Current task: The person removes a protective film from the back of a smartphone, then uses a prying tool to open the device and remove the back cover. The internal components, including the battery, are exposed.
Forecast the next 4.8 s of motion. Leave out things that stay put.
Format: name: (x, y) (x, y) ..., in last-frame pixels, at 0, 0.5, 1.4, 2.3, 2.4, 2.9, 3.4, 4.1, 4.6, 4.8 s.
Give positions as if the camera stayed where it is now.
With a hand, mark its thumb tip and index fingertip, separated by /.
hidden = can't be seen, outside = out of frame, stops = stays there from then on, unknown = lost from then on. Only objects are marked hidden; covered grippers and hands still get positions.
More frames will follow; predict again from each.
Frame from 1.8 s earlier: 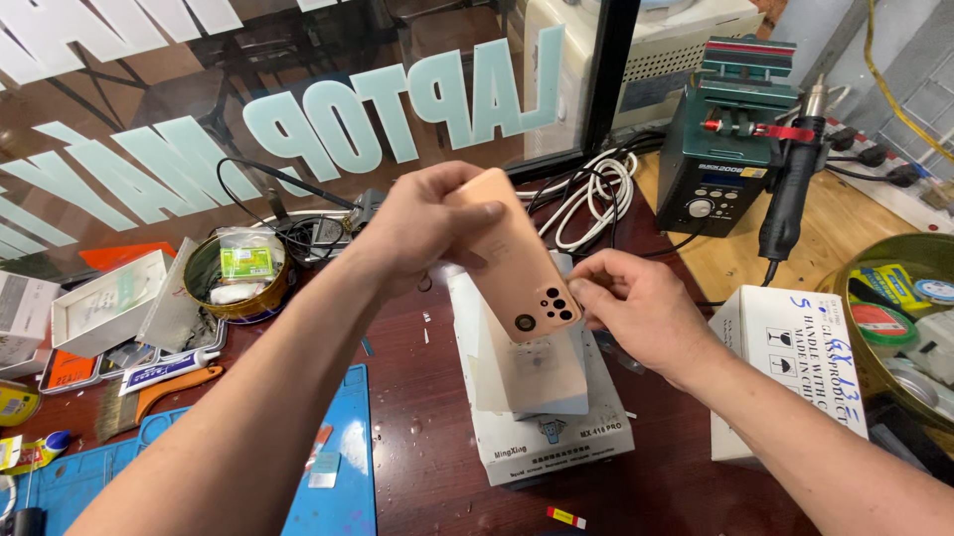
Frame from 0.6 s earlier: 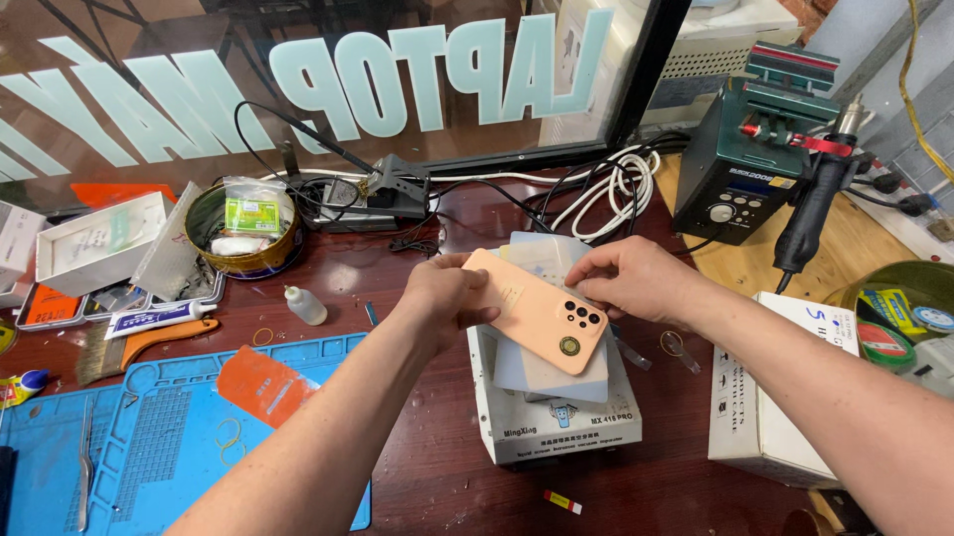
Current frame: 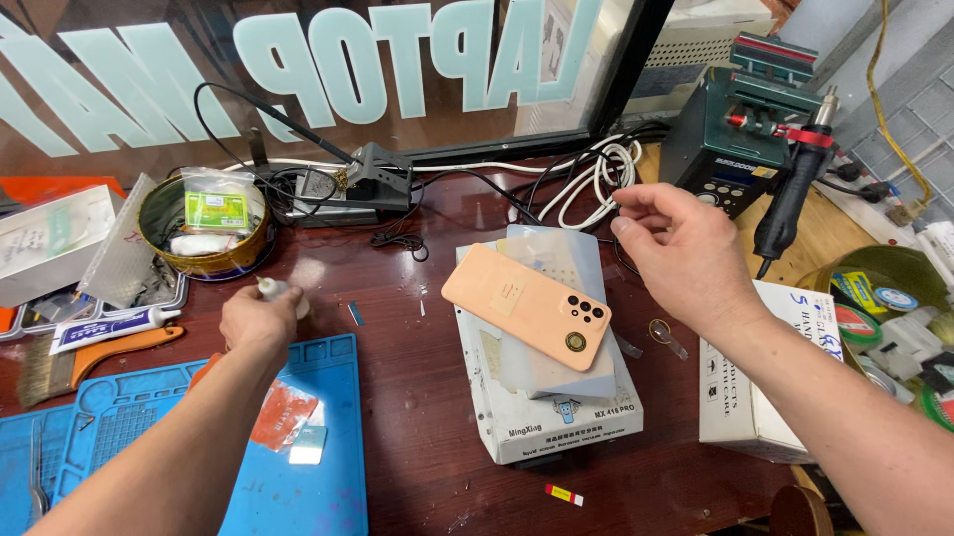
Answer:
peach smartphone: (526, 307) (526, 307) (539, 309) (534, 308) (534, 308) (534, 308) (538, 290) (582, 231) (571, 231) (573, 231)
peach phone back cover: (526, 307) (526, 307) (539, 309) (534, 308) (534, 308) (534, 308) (538, 290) (582, 231) (571, 231) (573, 231)
small translucent dropper bottle: (286, 296) (597, 224) (666, 291) (294, 290) (292, 296) (307, 305) stops
left hand: (299, 291)/(269, 288) (556, 220)/(530, 226) (490, 301)/(482, 303) (308, 290)/(279, 271) (304, 301)/(275, 281) (408, 284)/(412, 304) (486, 265)/(485, 269) (586, 243)/(568, 224) (590, 273)/(532, 223) (591, 273)/(535, 225)
right hand: (619, 226)/(619, 201) (589, 252)/(578, 194) (654, 309)/(644, 275) (603, 258)/(600, 233) (598, 267)/(595, 244) (584, 297)/(573, 264) (584, 289)/(584, 266) (603, 277)/(599, 264) (609, 263)/(597, 260) (607, 261)/(597, 258)

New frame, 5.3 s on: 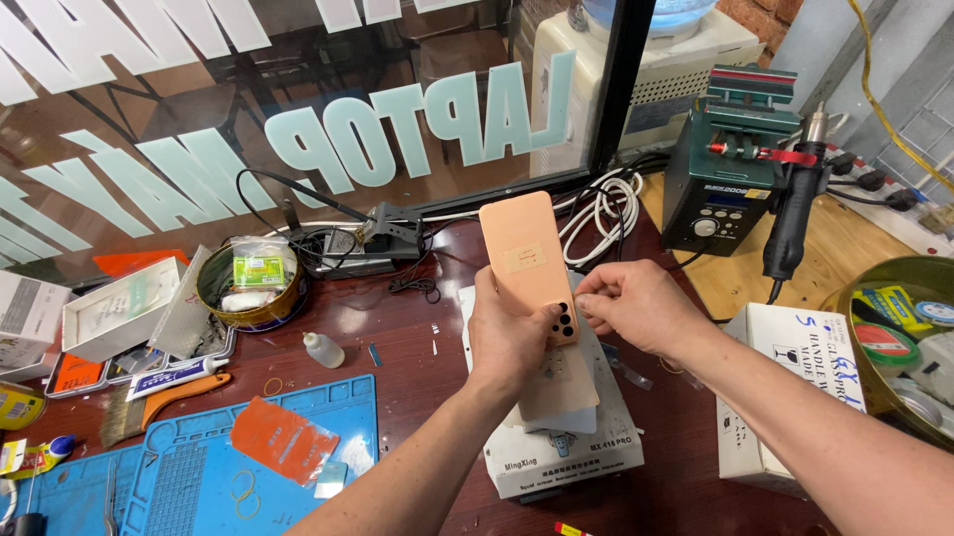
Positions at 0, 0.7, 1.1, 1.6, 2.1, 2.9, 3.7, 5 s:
peach smartphone: (529, 270) (529, 268) (530, 268) (531, 270) (520, 258) (493, 312) stops
peach phone back cover: (529, 270) (529, 268) (530, 268) (531, 270) (520, 258) (493, 314) (458, 315) (469, 312)
left hand: (556, 307)/(506, 268) (556, 309)/(508, 271) (556, 312)/(510, 276) (557, 310)/(515, 280) (550, 290)/(517, 272) (410, 301)/(431, 323) (564, 301)/(551, 294) (567, 304)/(557, 284)
right hand: (581, 303)/(579, 304) (578, 307)/(577, 309) (583, 326)/(583, 326) (587, 330)/(582, 331) (582, 320)/(579, 314) (566, 286)/(558, 277) (581, 287)/(572, 281) (584, 296)/(580, 296)

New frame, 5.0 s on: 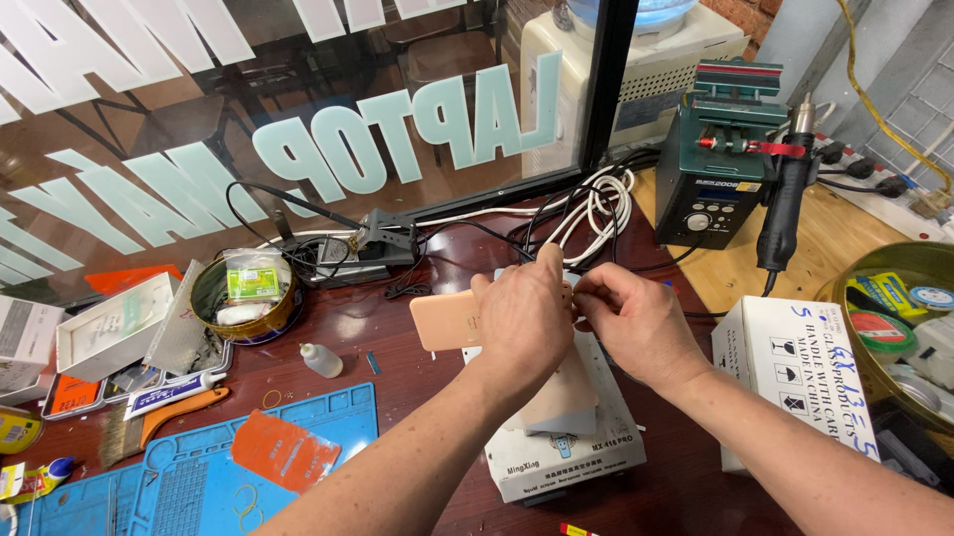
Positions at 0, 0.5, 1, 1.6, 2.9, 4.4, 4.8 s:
peach smartphone: (484, 317) (488, 315) (487, 313) (487, 273) (461, 309) (496, 324) (521, 318)
peach phone back cover: (465, 319) (466, 316) (460, 316) (487, 273) (463, 309) (496, 324) (521, 318)
left hand: (563, 306)/(552, 286) (570, 291)/(557, 276) (558, 324)/(550, 283) (468, 211)/(478, 213) (399, 261)/(502, 279) (480, 272)/(535, 294) (426, 248)/(512, 285)
right hand: (580, 297)/(576, 297) (580, 298)/(579, 295) (579, 290)/(573, 291) (591, 269)/(583, 261) (458, 351)/(488, 311) (542, 270)/(543, 269) (590, 246)/(582, 262)

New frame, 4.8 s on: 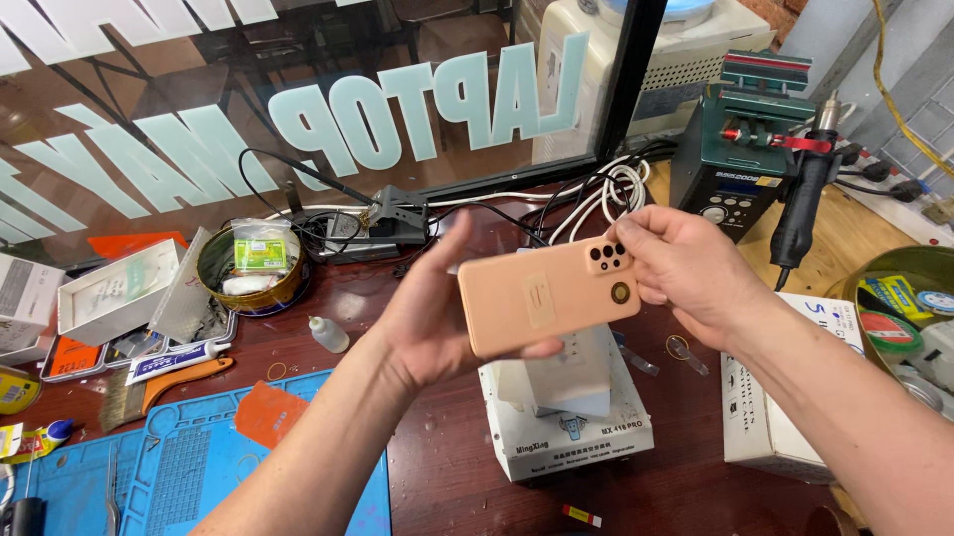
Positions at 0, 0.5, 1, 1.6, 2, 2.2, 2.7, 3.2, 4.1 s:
peach smartphone: (549, 295) (514, 275) (523, 273) (534, 288) (545, 315) (547, 304) (507, 295) (546, 276) (522, 298)
peach phone back cover: (549, 295) (514, 275) (523, 273) (534, 288) (545, 315) (547, 304) hidden hidden hidden
thin clear plastic prying strip: hidden (588, 256) (585, 260) hidden hidden hidden hidden hidden (568, 276)
left hand: (460, 219)/(542, 261) (466, 252)/(497, 242) (478, 247)/(505, 236) (502, 245)/(526, 240) (554, 283)/(560, 260) (551, 272)/(557, 247) (525, 241)/(552, 257) (486, 244)/(496, 240) (556, 292)/(549, 280)
right hand: (621, 227)/(611, 243) (602, 255)/(589, 243) (600, 267)/(592, 254) (583, 275)/(573, 268) (593, 248)/(589, 240) (590, 235)/(587, 223) (551, 266)/(535, 245) (592, 283)/(580, 262) (588, 275)/(581, 267)

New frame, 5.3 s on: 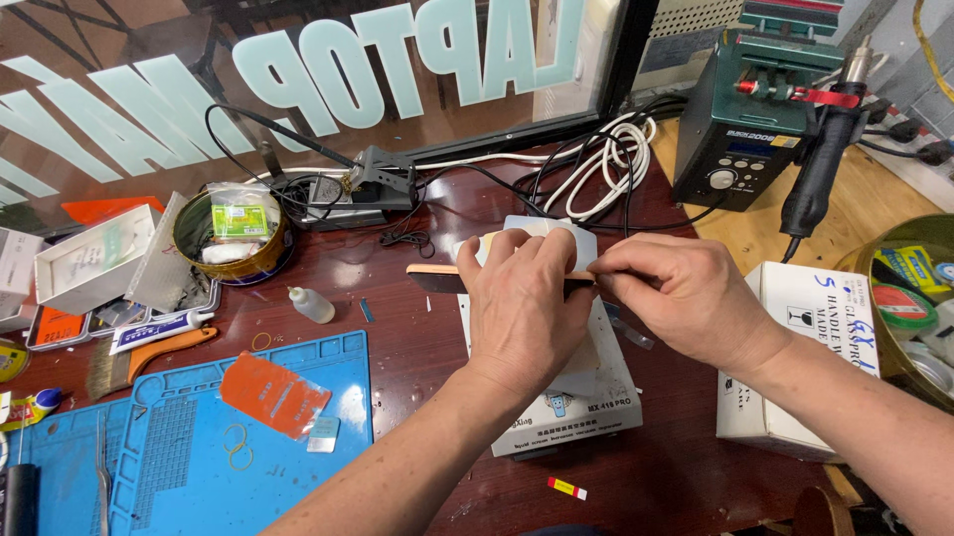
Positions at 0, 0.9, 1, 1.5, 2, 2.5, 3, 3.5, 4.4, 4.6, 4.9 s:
peach smartphone: (501, 280) (511, 275) (511, 273) (511, 276) (501, 279) (497, 281) (493, 272) (476, 285) (478, 282) (479, 285) (483, 268)
left hand: (584, 287)/(565, 270) (593, 287)/(584, 268) (595, 286)/(583, 263) (592, 296)/(556, 260) (560, 310)/(542, 265) (556, 308)/(543, 277) (498, 253)/(468, 263) (514, 279)/(519, 273) (493, 270)/(517, 277) (492, 269)/(517, 273) (496, 260)/(515, 266)
right hand: (615, 277)/(602, 269) (610, 274)/(594, 268) (609, 271)/(597, 264) (608, 273)/(597, 267) (632, 256)/(624, 244) (561, 280)/(544, 274) (556, 272)/(551, 272) (534, 292)/(503, 266) (525, 290)/(475, 273) (521, 290)/(474, 271) (524, 279)/(471, 249)

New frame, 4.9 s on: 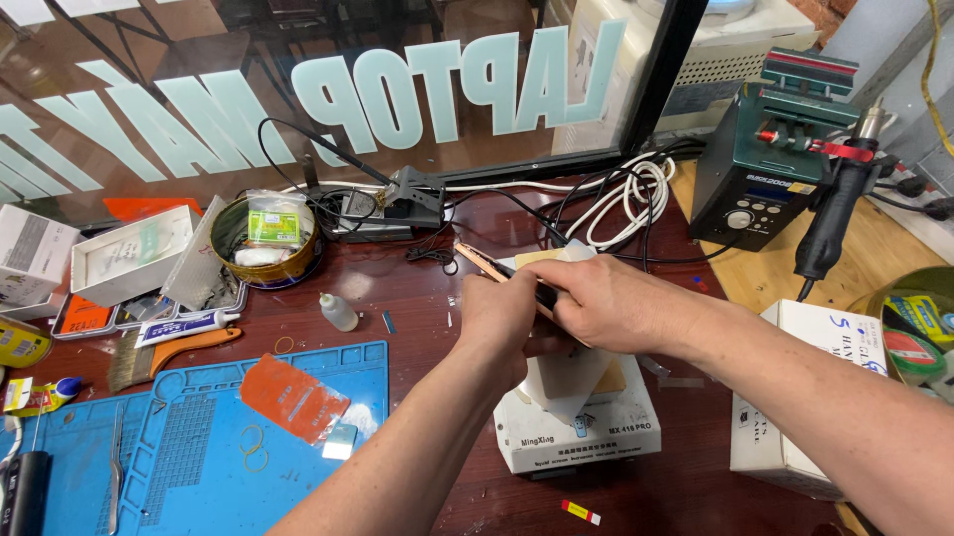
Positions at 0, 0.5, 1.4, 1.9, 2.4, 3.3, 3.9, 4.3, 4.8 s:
peach smartphone: (525, 289) (524, 305) (538, 304) (524, 282) (524, 275) (516, 294) (518, 300) (525, 305) (528, 307)
peach phone back cover: hidden (519, 273) (530, 270) (532, 264) (541, 253) (556, 250) (541, 260) (555, 251) (578, 249)
left hand: (537, 282)/(554, 290) (530, 303)/(527, 267) (529, 283)/(530, 268) (498, 249)/(531, 253) (499, 237)/(555, 252) (495, 246)/(567, 266) (503, 248)/(571, 257) (513, 250)/(579, 275) (520, 255)/(589, 280)
right hand: (567, 301)/(515, 270) (537, 316)/(516, 270) (549, 310)/(503, 262) (571, 333)/(542, 263) (569, 283)/(559, 281) (581, 250)/(561, 241) (578, 324)/(566, 268) (570, 307)/(567, 252) (590, 279)/(585, 294)

